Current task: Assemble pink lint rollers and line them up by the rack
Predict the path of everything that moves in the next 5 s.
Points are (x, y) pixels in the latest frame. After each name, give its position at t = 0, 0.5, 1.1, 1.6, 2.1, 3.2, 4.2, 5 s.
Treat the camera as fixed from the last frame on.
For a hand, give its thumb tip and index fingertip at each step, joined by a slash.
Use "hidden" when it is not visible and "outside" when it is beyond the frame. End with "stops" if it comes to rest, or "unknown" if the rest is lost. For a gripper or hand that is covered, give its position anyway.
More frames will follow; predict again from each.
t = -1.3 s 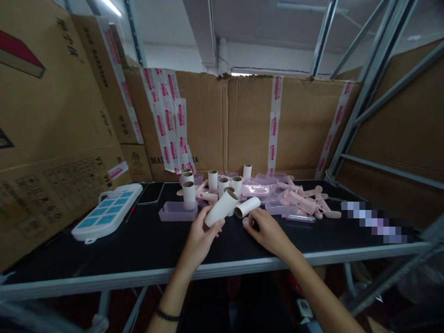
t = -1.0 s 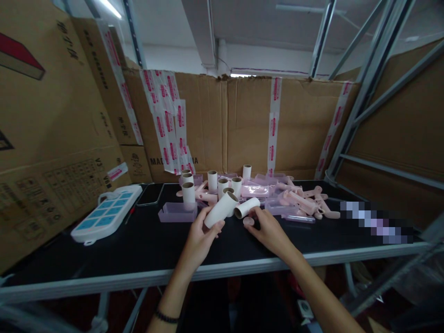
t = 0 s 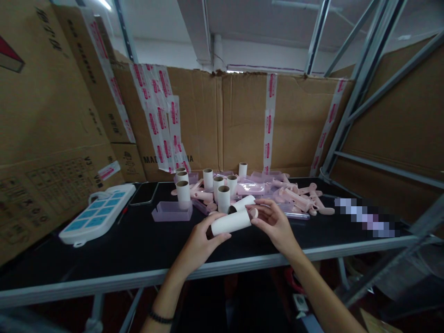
white paper roll: (230, 222) (230, 222) (227, 215) (227, 219) (232, 204) (199, 206) (208, 209) (211, 212)
round pink end cap: (253, 213) (250, 217) hidden hidden hidden (218, 248) (221, 221) (218, 222)
left hand: (230, 234)/(230, 217) (229, 233)/(229, 216) (227, 226)/(224, 211) (227, 228)/(225, 215) (234, 213)/(229, 204) (209, 210)/(203, 206) (212, 213)/(214, 210) (210, 214)/(217, 214)
right hand: (253, 221)/(256, 205) (251, 222)/(247, 208) (247, 223)/(240, 204) (247, 220)/(239, 205) (243, 209)/(238, 211) (217, 248)/(213, 239) (221, 230)/(223, 214) (219, 231)/(216, 218)

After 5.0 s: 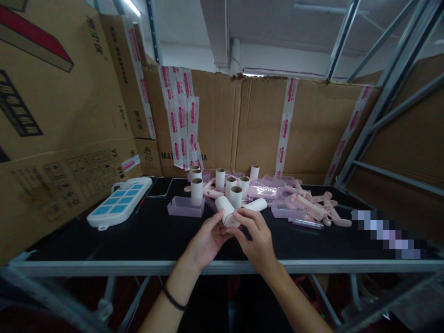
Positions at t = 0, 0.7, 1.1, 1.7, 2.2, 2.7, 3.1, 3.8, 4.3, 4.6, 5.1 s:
white paper roll: (225, 210) (230, 213) (224, 208) (193, 201) (224, 205) (226, 206) (217, 210) (220, 213) (218, 213) (212, 212) (213, 204)
round pink end cap: (232, 220) (235, 228) (235, 232) (236, 237) (236, 240) (239, 242) (244, 238) (239, 219) (238, 221) (230, 220) (223, 219)
round pink end cap: hidden hidden hidden hidden hidden (227, 241) (227, 241) (227, 241) (227, 241) (227, 241) (231, 253)
left hand: (224, 211)/(231, 212) (228, 218)/(235, 219) (227, 217)/(230, 210) (206, 209)/(196, 200) (230, 216)/(221, 198) (234, 216)/(227, 205) (227, 214)/(224, 204) (227, 217)/(230, 211) (229, 219)/(230, 212) (225, 216)/(224, 208) (225, 213)/(223, 207)
right hand: (233, 229)/(232, 215) (243, 229)/(238, 226) (241, 224)/(236, 214) (219, 231)/(217, 214) (235, 264)/(230, 245) (242, 253)/(233, 246) (243, 242)/(242, 227) (240, 227)/(243, 215) (238, 229)/(234, 227) (232, 234)/(229, 218) (239, 269)/(226, 253)

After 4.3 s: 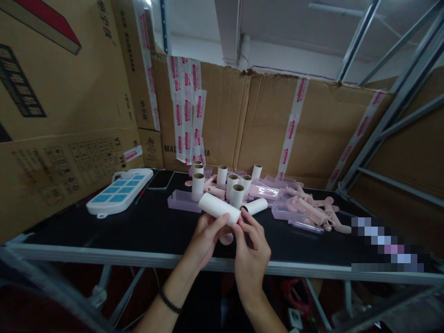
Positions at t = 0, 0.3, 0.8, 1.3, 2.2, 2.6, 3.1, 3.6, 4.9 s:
white paper roll: (219, 209) (213, 208) (214, 200) (233, 212) (242, 222) (237, 214) (221, 203) (223, 204) (233, 208)
round pink end cap: (239, 218) (230, 217) (223, 215) hidden hidden hidden hidden hidden hidden
round pink end cap: (226, 239) (226, 239) (229, 250) (266, 210) (262, 211) hidden hidden hidden hidden
left hand: (229, 216)/(231, 209) (225, 213)/(225, 204) (226, 210)/(224, 203) (234, 215)/(236, 207) (243, 228)/(246, 216) (237, 218)/(239, 212) (224, 210)/(225, 206) (227, 211)/(226, 208) (239, 214)/(236, 206)
right hand: (238, 227)/(234, 224) (232, 232)/(230, 215) (236, 267)/(224, 250) (274, 211)/(268, 208) (261, 220)/(259, 211) (266, 209)/(262, 196) (314, 205)/(310, 201) (311, 209)/(312, 211) (325, 180)/(321, 182)

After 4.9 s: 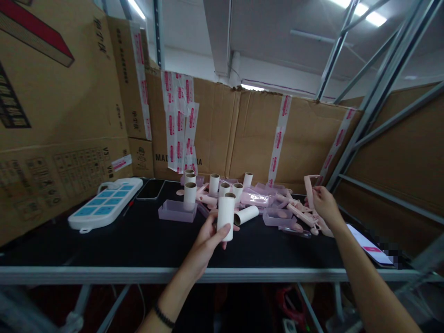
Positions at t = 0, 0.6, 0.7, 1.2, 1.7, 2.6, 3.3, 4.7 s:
white paper roll: (225, 217) (245, 201) (246, 202) (244, 201) (243, 203) (242, 205) (244, 212) (248, 214)
pink roller frame: (309, 190) (267, 194) (263, 196) (260, 208) (254, 205) (253, 205) (258, 209) (259, 211)
left hand: (232, 223)/(229, 215) (251, 210)/(244, 194) (252, 213)/(245, 195) (250, 208)/(236, 184) (250, 211)/(236, 186) (251, 214)/(239, 188) (252, 223)/(244, 196) (253, 228)/(248, 194)
right hand: (311, 187)/(307, 189) (263, 190)/(264, 193) (269, 188)/(263, 194) (262, 195)/(256, 200) (257, 193)/(252, 197) (255, 193)/(250, 199) (260, 198)/(256, 202) (261, 198)/(257, 199)

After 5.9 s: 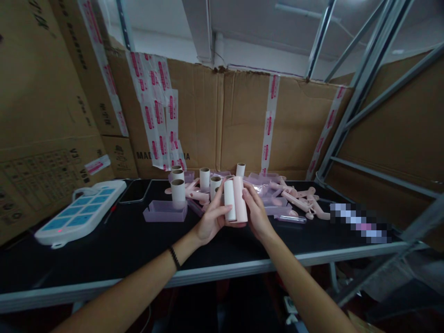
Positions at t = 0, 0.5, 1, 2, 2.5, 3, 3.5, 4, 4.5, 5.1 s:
white paper roll: (230, 200) (232, 200) (222, 202) (224, 210) (230, 220) (222, 216) stops
pink roller frame: (240, 201) (243, 200) (231, 205) (234, 215) (242, 218) (234, 216) stops
clear purple roller handle: (291, 219) (291, 219) (291, 219) (289, 218) (288, 210) (264, 216) (262, 217) stops
left hand: (233, 206)/(224, 180) (234, 207)/(223, 179) (234, 204)/(233, 196) (234, 209)/(236, 205) (240, 219)/(242, 211) (234, 206)/(235, 204) (236, 208)/(237, 203) (237, 209)/(236, 201) stops
right hand: (244, 191)/(238, 184) (246, 191)/(239, 184) (237, 197)/(233, 186) (296, 222)/(296, 217) (295, 214)/(296, 209) (274, 222)/(276, 211) (271, 224)/(271, 211) (270, 225)/(270, 213) (270, 224)/(270, 214) (270, 218)/(271, 218)

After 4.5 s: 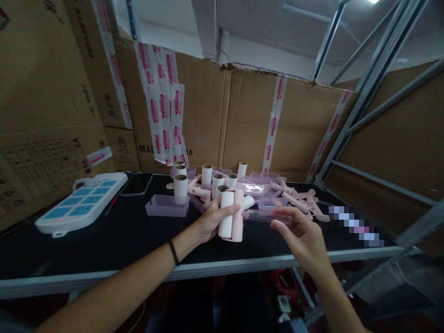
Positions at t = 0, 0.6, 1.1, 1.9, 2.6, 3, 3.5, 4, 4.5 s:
white paper roll: (226, 215) (227, 215) (228, 215) (229, 215) (229, 215) (229, 215) (272, 239) (242, 231) (241, 229)
pink roller frame: (238, 216) (239, 216) (239, 216) (240, 215) (241, 215) (241, 215) (273, 226) (247, 221) (247, 219)
clear purple roller handle: (266, 216) (266, 217) (265, 216) (263, 215) (262, 215) (263, 215) (273, 204) (244, 198) (243, 196)
left hand: (242, 208)/(240, 199) (243, 209)/(239, 199) (244, 208)/(239, 199) (244, 209)/(239, 199) (244, 208)/(240, 199) (244, 208)/(239, 201) (245, 212)/(247, 206) (251, 217)/(250, 215) (250, 215)/(249, 215)
right hand: (273, 223)/(273, 212) (274, 216)/(273, 216) (272, 217)/(273, 215) (272, 215)/(270, 214) (272, 214)/(269, 215) (272, 215)/(270, 216) (273, 185)/(277, 197) (254, 195)/(251, 190) (309, 209)/(311, 214)

